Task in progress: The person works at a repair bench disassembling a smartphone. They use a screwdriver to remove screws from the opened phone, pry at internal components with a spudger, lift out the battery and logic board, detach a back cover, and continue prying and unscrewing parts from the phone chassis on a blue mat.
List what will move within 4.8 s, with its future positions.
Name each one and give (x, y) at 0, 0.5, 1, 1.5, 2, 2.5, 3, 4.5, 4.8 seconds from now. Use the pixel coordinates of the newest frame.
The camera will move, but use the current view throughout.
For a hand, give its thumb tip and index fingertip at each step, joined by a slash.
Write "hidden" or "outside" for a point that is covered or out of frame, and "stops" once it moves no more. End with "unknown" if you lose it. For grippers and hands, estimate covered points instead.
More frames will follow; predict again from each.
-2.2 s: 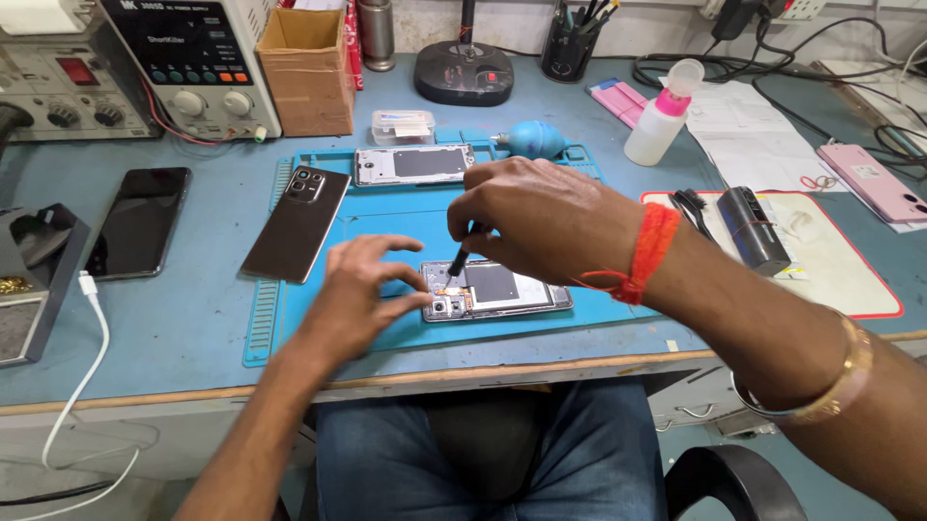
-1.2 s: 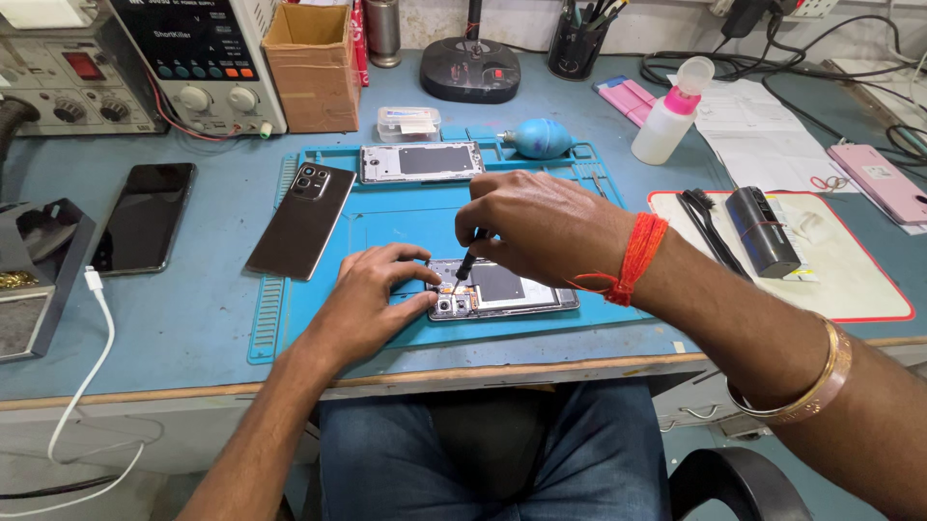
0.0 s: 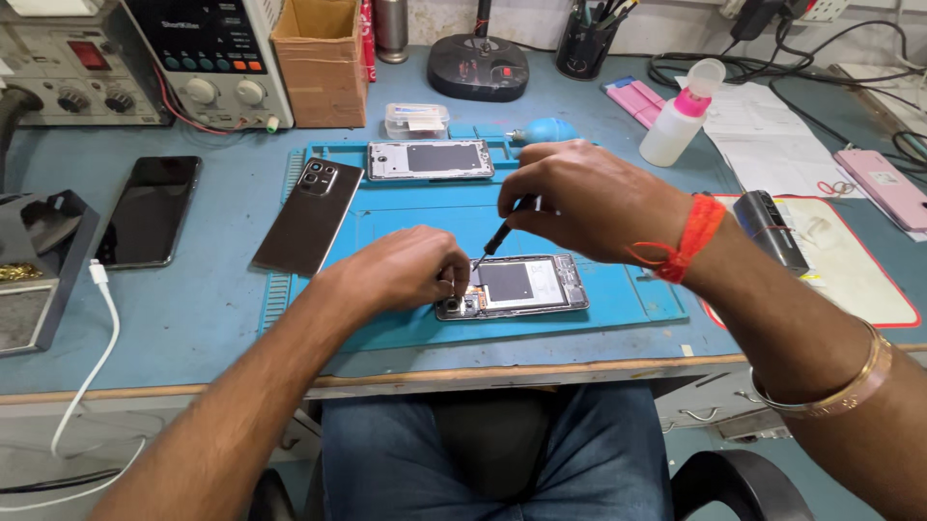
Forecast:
black precision screwdriver: (503, 232) (553, 223) (577, 232) (582, 236) (589, 238) (588, 237) (589, 240) (590, 242) (567, 246)
left hand: (439, 291)/(451, 293) (449, 296)/(450, 289) (449, 301)/(441, 286) (444, 290)/(430, 286) (451, 289)/(451, 275) (456, 281)/(459, 284) (435, 267)/(445, 264) (437, 289)/(431, 284) (434, 295)/(421, 289)
right hand: (514, 225)/(507, 217) (571, 218)/(567, 210) (598, 229)/(593, 220) (602, 233)/(596, 226) (605, 237)/(601, 232) (607, 237)/(601, 228) (605, 241)/(600, 232) (608, 243)/(603, 234) (584, 252)/(580, 239)

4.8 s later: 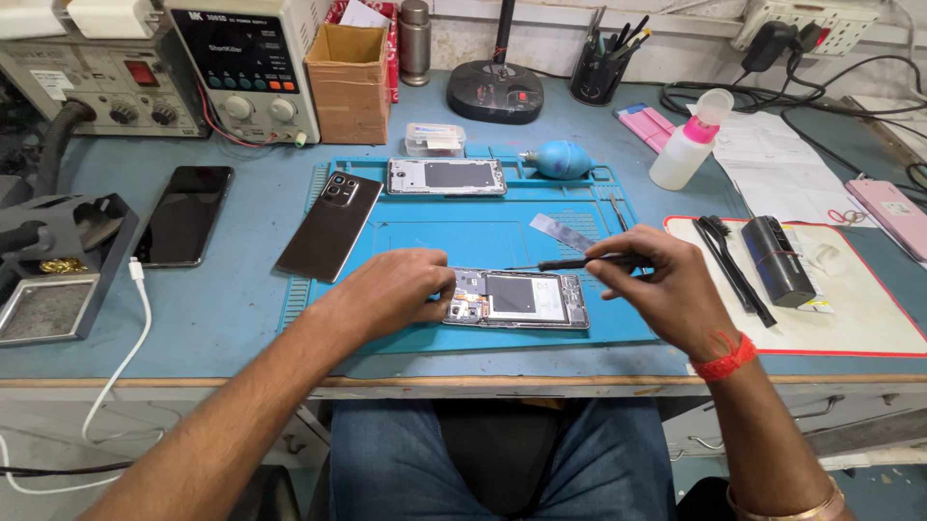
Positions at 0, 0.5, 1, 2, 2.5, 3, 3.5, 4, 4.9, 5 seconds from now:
black precision screwdriver: (575, 263) (510, 279) (505, 272) (461, 266) (462, 270) (462, 271) (500, 256) (608, 248) (617, 257) (616, 257)
left hand: (445, 307)/(432, 300) (448, 310)/(450, 297) (451, 307)/(445, 301) (444, 326)/(445, 306) (443, 330)/(447, 244) (441, 330)/(450, 253) (446, 327)/(442, 315) (445, 323)/(440, 319) (439, 315)/(432, 314) (445, 322)/(435, 310)
right hand: (592, 270)/(588, 257) (518, 275)/(522, 258) (502, 272)/(519, 229) (463, 282)/(436, 238) (457, 277)/(448, 239) (463, 277)/(451, 234) (506, 258)/(503, 213) (617, 248)/(642, 219) (626, 253)/(648, 236) (625, 254)/(649, 235)

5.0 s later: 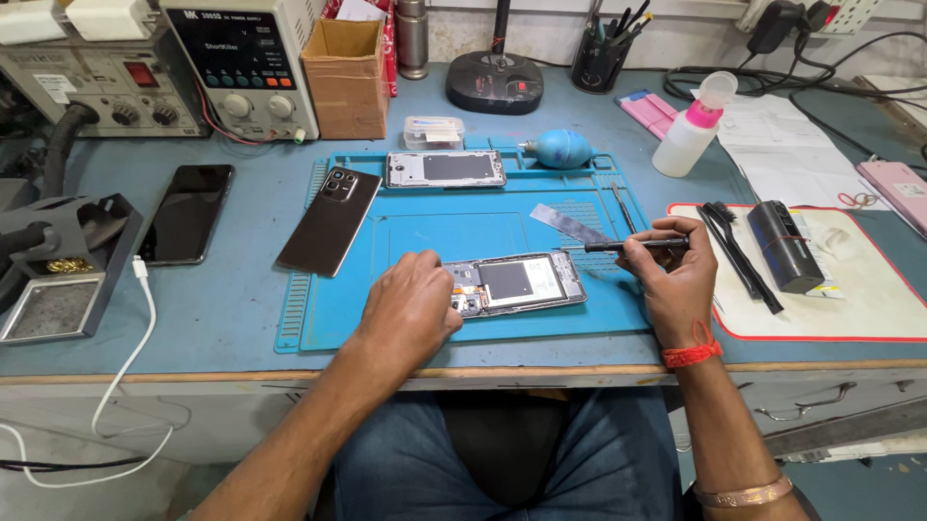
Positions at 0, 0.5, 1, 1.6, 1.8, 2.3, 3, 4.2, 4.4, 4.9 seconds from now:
black precision screwdriver: (620, 246) (622, 246) (623, 247) (623, 245) (624, 246) (615, 247) (623, 242) (487, 224) (481, 225) (465, 223)
left hand: (448, 315)/(437, 303) (447, 312)/(439, 317) (435, 308)/(437, 316) (448, 309)/(449, 310) (448, 318)/(444, 303) (459, 332)/(452, 244) (467, 329)/(453, 232) (468, 332)/(457, 238) (465, 332)/(457, 238) (463, 251)/(449, 188)
right hand: (629, 243)/(653, 224) (630, 243)/(656, 222) (633, 243)/(658, 225) (634, 243)/(660, 223) (636, 243)/(661, 223) (625, 249)/(638, 241) (630, 240)/(645, 226) (481, 210)/(482, 166) (470, 215)/(474, 172) (458, 224)/(443, 175)

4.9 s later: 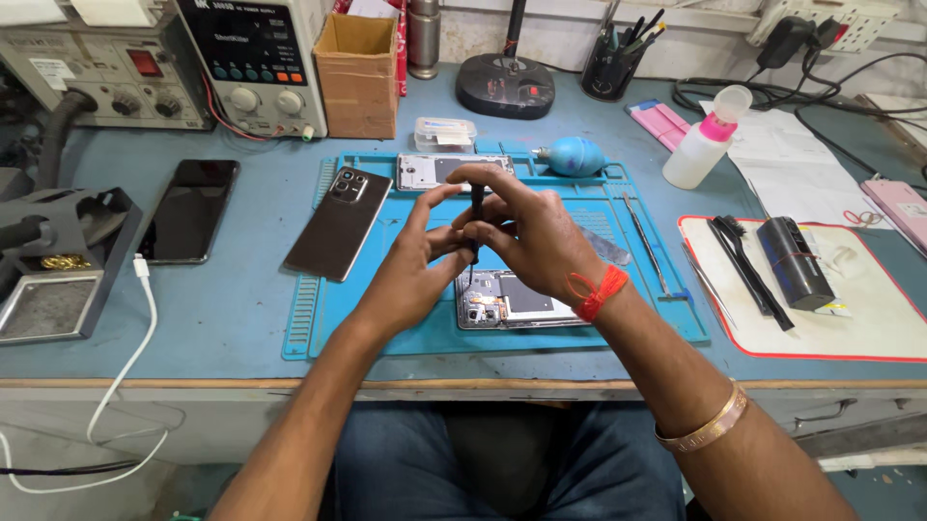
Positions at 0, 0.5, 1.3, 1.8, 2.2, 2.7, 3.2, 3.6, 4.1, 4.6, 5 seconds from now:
black precision screwdriver: (475, 229) (474, 229) (471, 225) (471, 226) (468, 227) (472, 229) (472, 230) (475, 235) (484, 227) (590, 223) (505, 253)
left hand: (471, 257)/(458, 192) (481, 255)/(449, 181) (484, 258)/(453, 182) (486, 256)/(456, 176) (487, 263)/(459, 183) (479, 266)/(463, 190) (471, 268)/(465, 210) (459, 283)/(467, 235) (453, 296)/(460, 278) (465, 351)/(467, 254) (465, 344)/(461, 249)
right hand: (469, 230)/(455, 180) (466, 233)/(449, 174) (465, 242)/(450, 173) (468, 246)/(448, 177) (467, 247)/(450, 176) (472, 242)/(457, 169) (464, 252)/(451, 169) (473, 256)/(458, 171) (478, 246)/(470, 162) (588, 219)/(626, 164) (495, 269)/(509, 200)

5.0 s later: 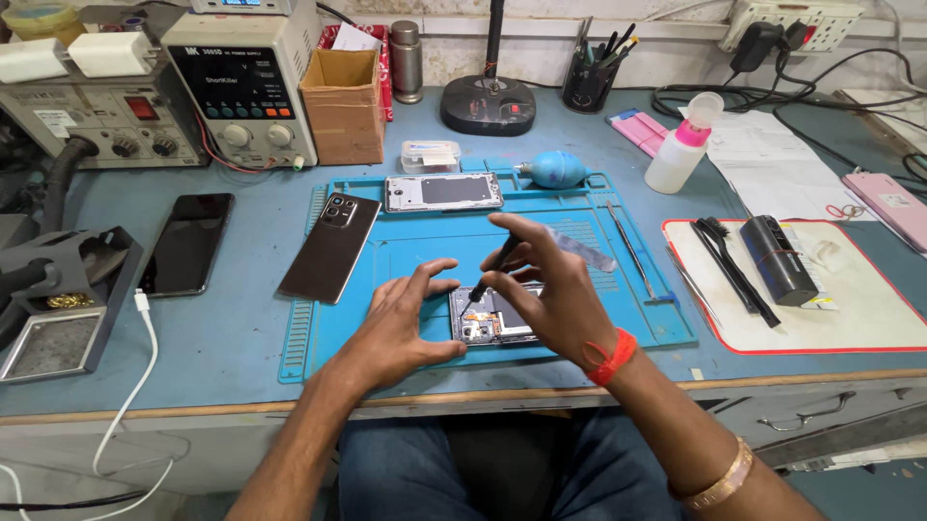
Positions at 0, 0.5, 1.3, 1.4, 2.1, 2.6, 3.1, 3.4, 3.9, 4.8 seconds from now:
black precision screwdriver: (494, 266) (471, 272) (465, 271) (467, 270) (454, 277) (451, 275) (444, 276) (446, 276) (454, 275) (586, 220)
right hand: (486, 282)/(495, 215) (481, 284)/(486, 215) (477, 280)/(473, 211) (477, 281)/(473, 212) (475, 286)/(454, 219) (460, 286)/(444, 217) (470, 291)/(444, 220) (467, 289)/(443, 218) (468, 286)/(449, 220) (583, 236)/(588, 173)

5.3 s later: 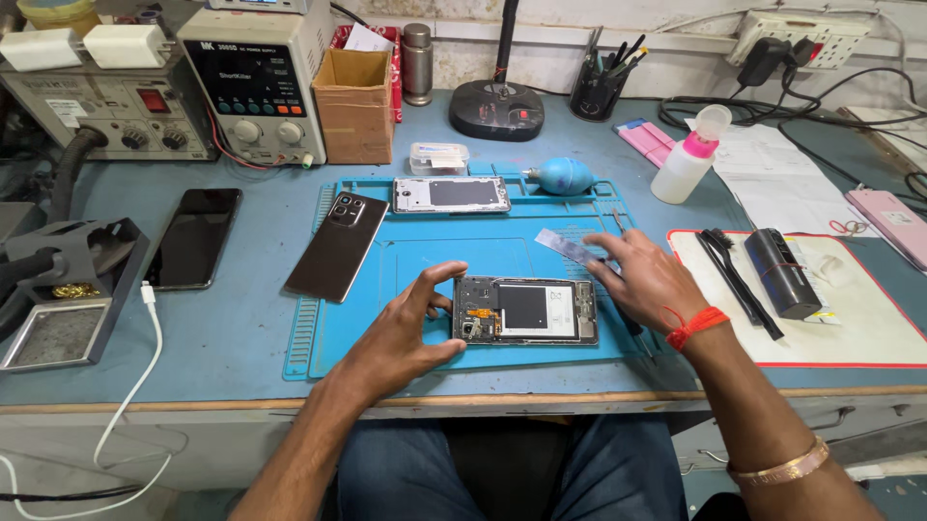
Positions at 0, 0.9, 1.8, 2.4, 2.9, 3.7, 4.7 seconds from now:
black precision screwdriver: (623, 304) (603, 304) stops
opened smartphone with exposed battery: (524, 311) (519, 304) (464, 299) (465, 300) (461, 294) (475, 273) (488, 286)
left hand: (464, 351)/(463, 265) (454, 333)/(451, 242) (387, 261)/(370, 225) (394, 261)/(380, 229) (397, 264)/(389, 236) (396, 258)/(402, 240) (442, 293)/(435, 255)
right hand: (594, 267)/(593, 244) (532, 309)/(519, 295) (500, 312)/(469, 301) (503, 313)/(467, 301) (508, 319)/(468, 295) (504, 297)/(492, 272) (506, 300)/(491, 279)

